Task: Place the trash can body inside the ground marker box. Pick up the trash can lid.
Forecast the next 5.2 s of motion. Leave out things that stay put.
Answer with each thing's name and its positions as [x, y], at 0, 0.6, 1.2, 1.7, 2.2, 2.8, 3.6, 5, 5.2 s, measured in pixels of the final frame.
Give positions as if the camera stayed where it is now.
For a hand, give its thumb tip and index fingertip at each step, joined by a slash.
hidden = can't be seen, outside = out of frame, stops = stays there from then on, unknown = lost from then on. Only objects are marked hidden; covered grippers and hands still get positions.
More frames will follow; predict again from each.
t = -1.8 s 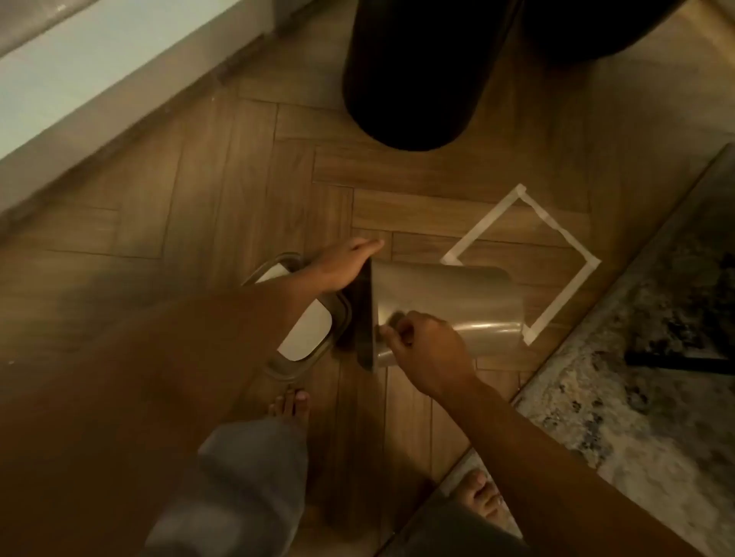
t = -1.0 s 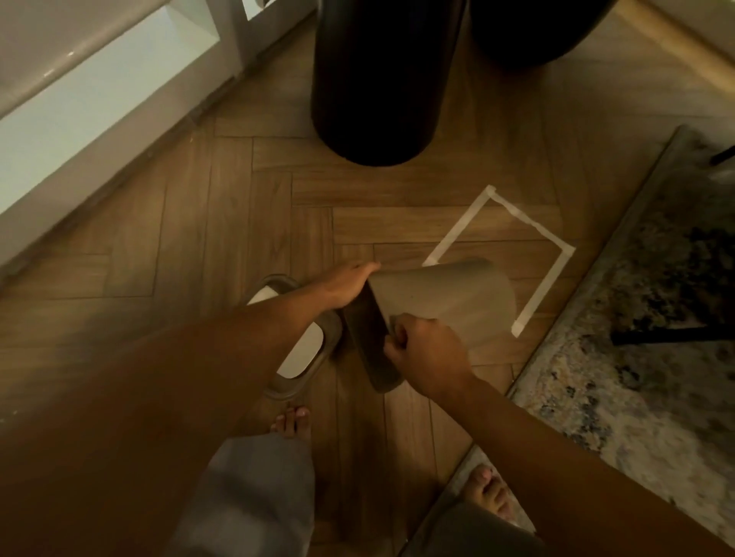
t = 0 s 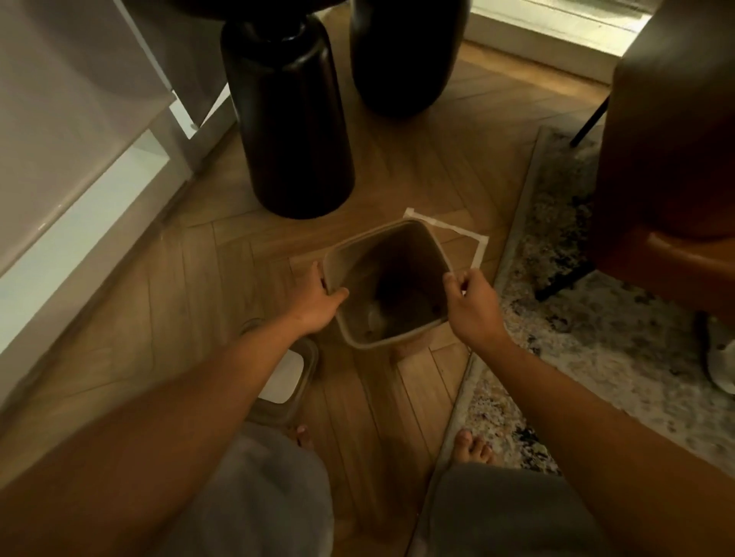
beige plastic trash can body: [388, 285] [415, 308] [423, 318] [424, 321] [425, 325] [416, 336] stops
beige trash can lid with white swing flap: [279, 374] [279, 374] [279, 374] [279, 374] [279, 374] [279, 374] [257, 368] [275, 294] [290, 270]
left hand: [346, 288]/[333, 264] [367, 309]/[371, 269] [389, 320]/[388, 281] [389, 361]/[381, 284] [387, 363]/[385, 288] [319, 316]/[305, 295] [223, 368]/[210, 354] [251, 264]/[251, 276] [271, 226]/[274, 245]
right hand: [450, 270]/[452, 287] [452, 330]/[464, 302] [452, 359]/[468, 313] [434, 380]/[473, 315] [434, 386]/[465, 321] [390, 313]/[392, 284] [274, 337]/[277, 327] [286, 335]/[282, 309] [317, 295]/[307, 290]

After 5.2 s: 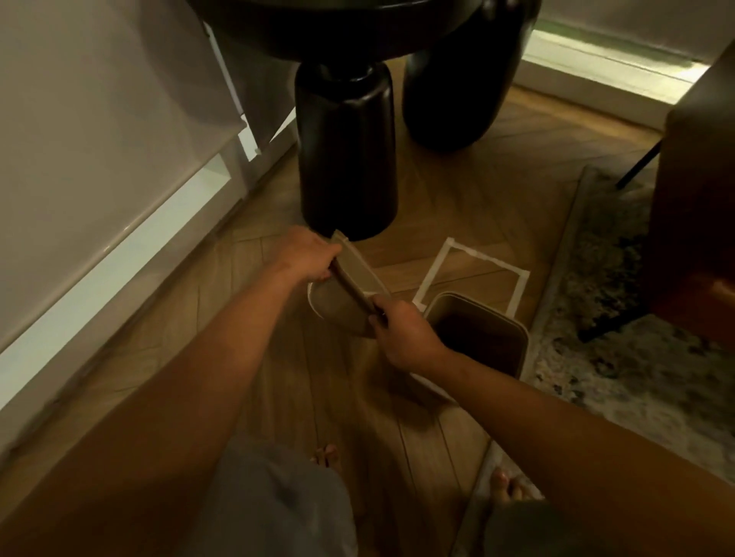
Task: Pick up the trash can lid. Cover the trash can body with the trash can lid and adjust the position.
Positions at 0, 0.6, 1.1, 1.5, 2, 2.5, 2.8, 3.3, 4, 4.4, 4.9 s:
beige plastic trash can body: [473, 346] [473, 346] [473, 346] [473, 346] [473, 346] [473, 346] [473, 346] [473, 346] [473, 346] [473, 346] [460, 404]
beige trash can lid with white swing flap: [349, 288] [463, 258] [491, 273] [477, 289] [481, 321] [481, 344] [475, 345] [475, 345] [477, 346] [476, 342] [483, 347]
left hand: [336, 246]/[336, 263] [427, 223]/[405, 214] [445, 260]/[431, 253] [436, 288]/[427, 269] [446, 311]/[430, 285] [441, 335]/[433, 300] [434, 340]/[427, 303] [433, 338]/[427, 314] [442, 344]/[432, 304] [436, 341]/[427, 302] [462, 352]/[435, 315]
right hand: [374, 315]/[363, 309] [494, 258]/[483, 254] [547, 269]/[550, 266] [530, 286]/[519, 289] [530, 315]/[518, 320] [514, 358]/[515, 350] [508, 366]/[510, 356] [512, 376]/[505, 362] [504, 372]/[530, 327] [502, 368]/[531, 323] [495, 374]/[533, 340]

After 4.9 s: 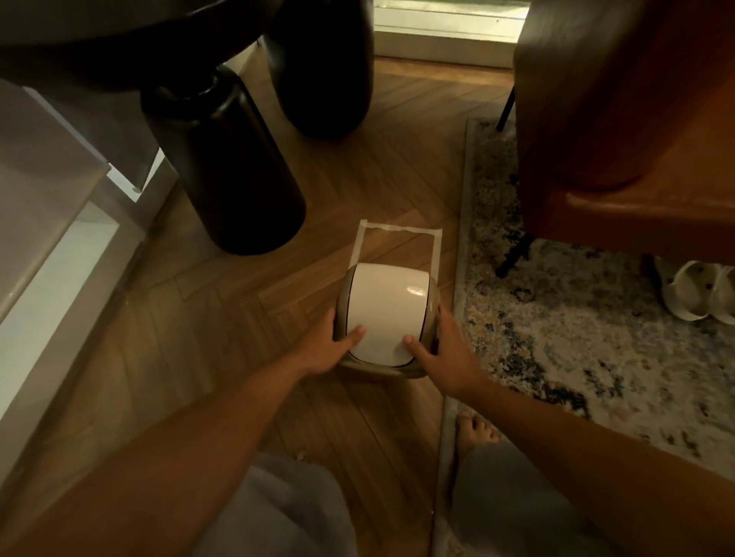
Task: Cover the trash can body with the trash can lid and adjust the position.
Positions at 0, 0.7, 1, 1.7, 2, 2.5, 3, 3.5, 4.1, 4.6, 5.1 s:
beige plastic trash can body: [382, 374] [382, 345] [377, 326] [388, 267] [389, 245] [388, 219] [384, 203] [383, 202] [400, 210] [404, 226] [402, 220]
beige trash can lid with white swing flap: [387, 316] [386, 316] [385, 309] [392, 267] [394, 250] [392, 217] [387, 192] [388, 179] [406, 190] [408, 204] [406, 195]
left hand: [369, 327]/[346, 300] [361, 324]/[335, 301] [358, 318]/[334, 297] [383, 285]/[344, 258] [380, 264]/[346, 235] [370, 225]/[346, 202] [367, 197]/[344, 177] [370, 187]/[347, 169] [395, 227]/[374, 191] [388, 242]/[373, 200] [385, 232]/[372, 197]
right hand: [403, 336]/[431, 295] [392, 331]/[439, 293] [392, 331]/[438, 295] [397, 291]/[440, 255] [399, 275]/[442, 238] [398, 240]/[438, 204] [392, 212]/[432, 176] [392, 204]/[424, 165] [413, 219]/[434, 185] [421, 249]/[448, 203] [418, 242]/[442, 194]

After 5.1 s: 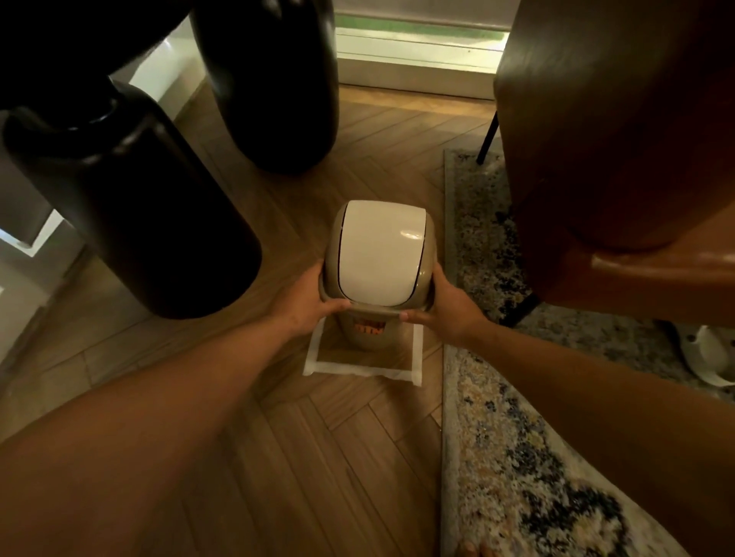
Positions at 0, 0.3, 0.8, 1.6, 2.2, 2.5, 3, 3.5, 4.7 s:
left hand: [354, 304]/[335, 256] [346, 294]/[326, 253] [354, 303]/[332, 234] [344, 303]/[330, 227] [343, 303]/[326, 240] [335, 302]/[326, 258] [334, 296]/[329, 262] [339, 304]/[329, 259] [332, 301]/[321, 245]
right hand: [399, 317]/[426, 251] [396, 303]/[419, 250] [396, 313]/[425, 237] [394, 311]/[423, 236] [399, 311]/[423, 246] [408, 316]/[416, 275] [410, 308]/[417, 277] [408, 316]/[418, 267] [405, 312]/[432, 245]

